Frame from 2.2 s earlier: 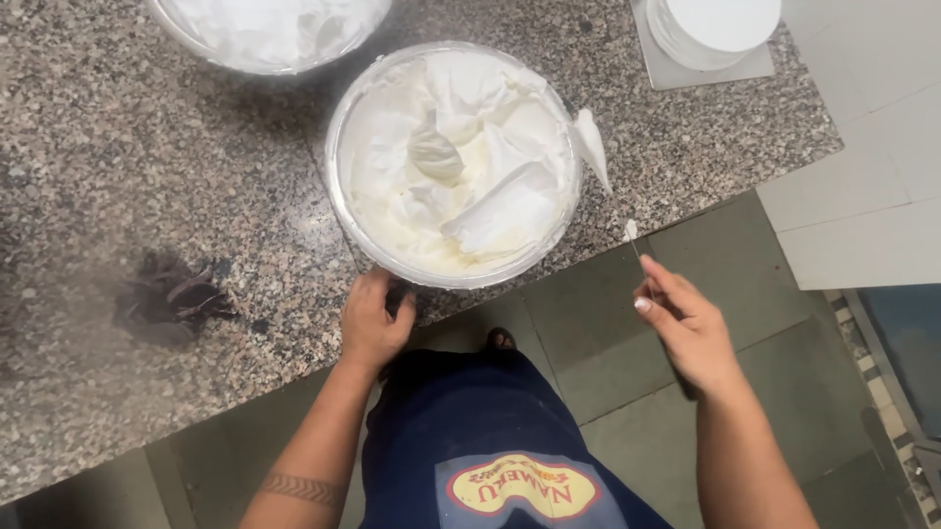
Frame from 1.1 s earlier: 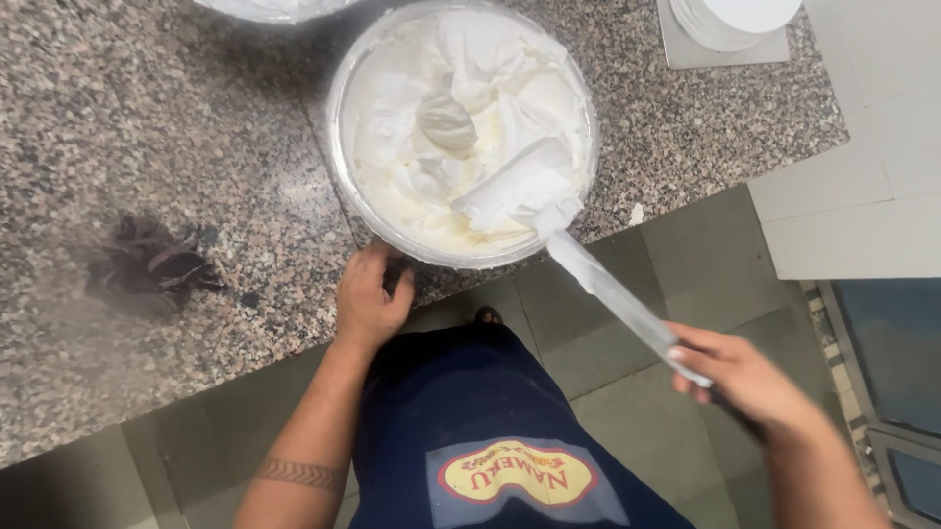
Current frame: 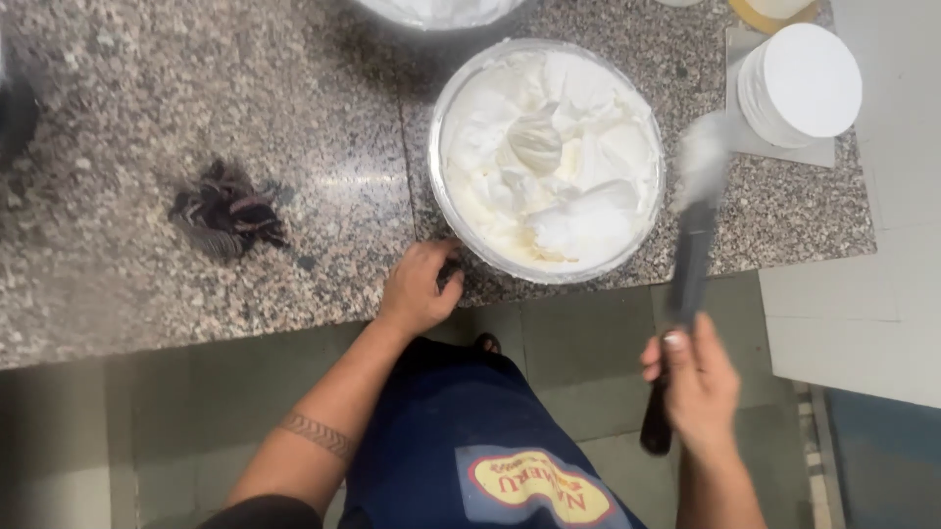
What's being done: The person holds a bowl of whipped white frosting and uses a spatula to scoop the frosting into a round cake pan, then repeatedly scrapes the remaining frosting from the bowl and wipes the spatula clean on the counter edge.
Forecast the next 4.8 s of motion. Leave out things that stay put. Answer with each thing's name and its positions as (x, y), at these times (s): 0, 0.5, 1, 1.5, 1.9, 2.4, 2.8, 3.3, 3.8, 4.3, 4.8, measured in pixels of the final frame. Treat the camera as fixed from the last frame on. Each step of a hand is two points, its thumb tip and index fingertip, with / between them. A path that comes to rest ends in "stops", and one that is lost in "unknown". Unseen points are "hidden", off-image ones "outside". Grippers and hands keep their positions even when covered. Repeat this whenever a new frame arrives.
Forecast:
long metal icing spatula with black handle: (687, 285) (664, 322) (651, 339) (679, 329) (606, 382) (588, 355) (682, 325) (721, 318) (650, 342) (643, 340) (654, 329)
left hand: (458, 275)/(456, 243) (460, 278)/(457, 247) (459, 277)/(454, 257) (477, 296)/(481, 279) (458, 294)/(465, 275) (473, 263)/(484, 269) (451, 239)/(460, 254) (444, 223)/(455, 238) (463, 271)/(479, 262) (510, 294)/(532, 276) (420, 253)/(426, 238)
right hand: (671, 334)/(663, 316) (675, 382)/(675, 338) (641, 369)/(643, 336) (697, 401)/(691, 358) (643, 431)/(635, 391) (614, 380)/(613, 347) (693, 381)/(686, 341) (744, 365)/(731, 329) (687, 380)/(686, 344) (673, 384)/(668, 347) (669, 379)/(663, 340)

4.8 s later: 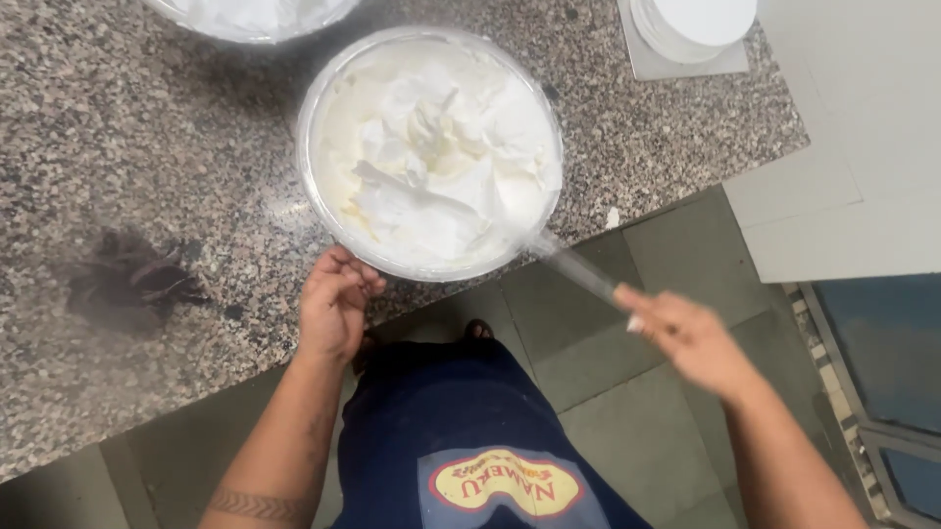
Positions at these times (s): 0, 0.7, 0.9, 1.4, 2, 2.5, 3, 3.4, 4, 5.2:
long metal icing spatula with black handle: (603, 288) (598, 278) (585, 288) (610, 277) (607, 275) (602, 279) (644, 190) (706, 147) (570, 282) (627, 242)
round metal pan of white frosting: (429, 153) (432, 151) (431, 152) (413, 150) (419, 160) (417, 161) (414, 154) (414, 153) (412, 147) (400, 139)
left hand: (352, 275)/(355, 258) (386, 273)/(352, 229) (421, 289)/(420, 265) (353, 284)/(359, 267) (342, 268)/(315, 208) (348, 268)/(316, 225) (363, 265)/(339, 231) (361, 266)/(340, 232) (360, 273)/(339, 232) (303, 233)/(301, 175)
right hand: (628, 333)/(615, 296) (603, 317)/(593, 288) (612, 318)/(601, 287) (631, 316)/(612, 283) (631, 294)/(623, 266) (634, 301)/(623, 267) (663, 200)/(647, 178) (728, 169)/(715, 166) (596, 305)/(595, 278) (640, 274)/(633, 240)

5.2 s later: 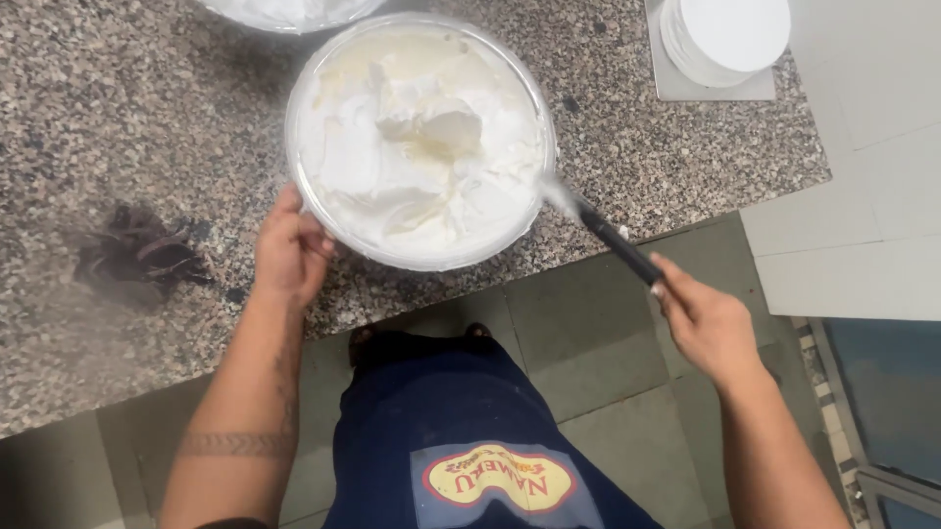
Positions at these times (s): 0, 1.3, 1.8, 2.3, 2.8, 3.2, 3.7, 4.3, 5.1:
long metal icing spatula with black handle: (638, 263) (715, 152) (673, 218) (612, 258) (669, 219) (724, 121) (664, 145) (714, 268) (604, 321)
round metal pan of white frosting: (421, 141) (423, 142) (429, 142) (432, 143) (431, 143) (425, 162) (435, 148) stops
left hand: (316, 226)/(319, 167) (332, 195)/(339, 189) (335, 193)/(340, 190) (330, 194)/(335, 189) (330, 204)/(333, 189) (343, 254)/(330, 229) (310, 310)/(295, 280) (300, 295)/(286, 265) (285, 293)/(273, 266)
right hand: (649, 296)/(644, 261) (751, 174)/(740, 145) (718, 232)/(707, 201) (642, 272)/(643, 244) (683, 237)/(685, 212) (729, 128)/(703, 131) (681, 214)/(684, 174) (758, 297)/(739, 264) (607, 338)/(599, 316)

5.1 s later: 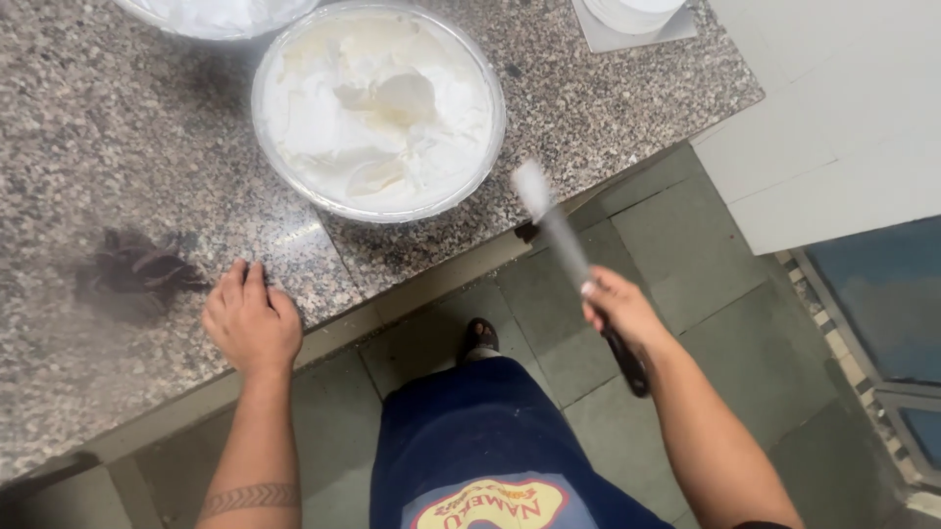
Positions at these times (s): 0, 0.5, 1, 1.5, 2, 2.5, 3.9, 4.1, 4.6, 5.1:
long metal icing spatula with black handle: (579, 273) (594, 280) (552, 221) (638, 301) (595, 260) (572, 208) (654, 265) (631, 237) (591, 217) (697, 219)
left hand: (271, 287)/(257, 264) (275, 289)/(262, 269) (271, 287)/(256, 267) (276, 286)/(263, 263) (270, 287)/(258, 270) (276, 282)/(261, 263) (275, 289)/(262, 265) (276, 286)/(264, 264) (285, 286)/(267, 264) (288, 291)/(276, 266)
right hand: (584, 287)/(575, 270) (594, 319)/(600, 286) (548, 228)/(543, 236) (637, 315)/(635, 303) (603, 276)/(607, 244) (561, 239)/(578, 205) (649, 278)/(659, 247) (638, 252)/(651, 216) (596, 226)/(599, 199) (684, 229)/(690, 199)

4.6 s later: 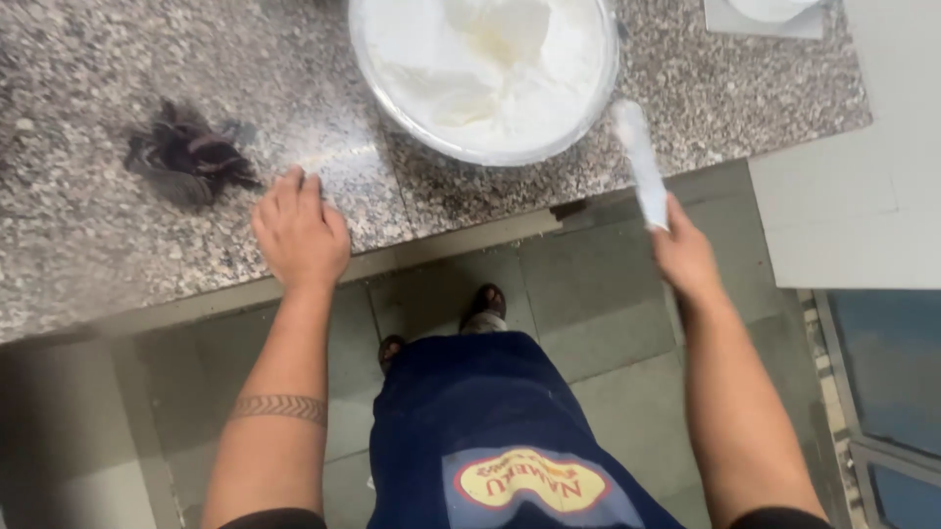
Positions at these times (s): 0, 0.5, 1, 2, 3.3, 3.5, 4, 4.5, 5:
long metal icing spatula with black handle: (656, 216) (758, 245) (713, 253) (632, 278) (638, 333) (679, 301) (597, 295) (630, 265) (729, 252)
right hand: (657, 227)/(670, 199) (742, 252)/(755, 222) (708, 261)/(726, 226) (618, 309)/(635, 275) (643, 333)/(632, 347) (679, 315)/(667, 303) (605, 316)/(595, 286) (609, 301)/(633, 268) (723, 274)/(741, 240)

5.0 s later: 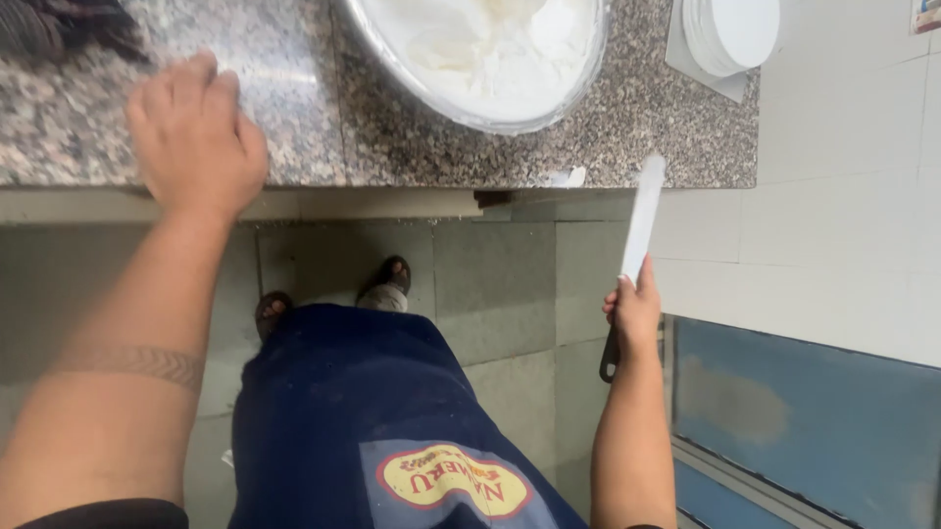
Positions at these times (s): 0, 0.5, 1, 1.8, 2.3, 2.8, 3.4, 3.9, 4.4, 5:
long metal icing spatula with black handle: (634, 264) (597, 270) (596, 284) (518, 201) (452, 222) (566, 209) (574, 223) (551, 266) (590, 267) (597, 255)
round metal pan of white frosting: (475, 15) (475, 15) (475, 15) (475, 15) (475, 15) outside outside stops
left hand: (227, 133)/(224, 97) (226, 119)/(221, 80) (229, 99)/(216, 60) (214, 116)/(203, 75) (204, 109)/(190, 64) (273, 54)/(295, 23) (347, 101)/(353, 80) (295, 70)/(285, 30) (337, 110)/(315, 46) (359, 123)/(339, 44)
right hand: (624, 284)/(645, 256) (585, 299)/(577, 279) (576, 313)/(596, 289) (514, 235)/(526, 205) (462, 248)/(464, 227) (556, 230)/(565, 208) (566, 243)/(576, 221) (559, 295)/(569, 266) (586, 289)/(593, 263) (596, 278)/(606, 245)

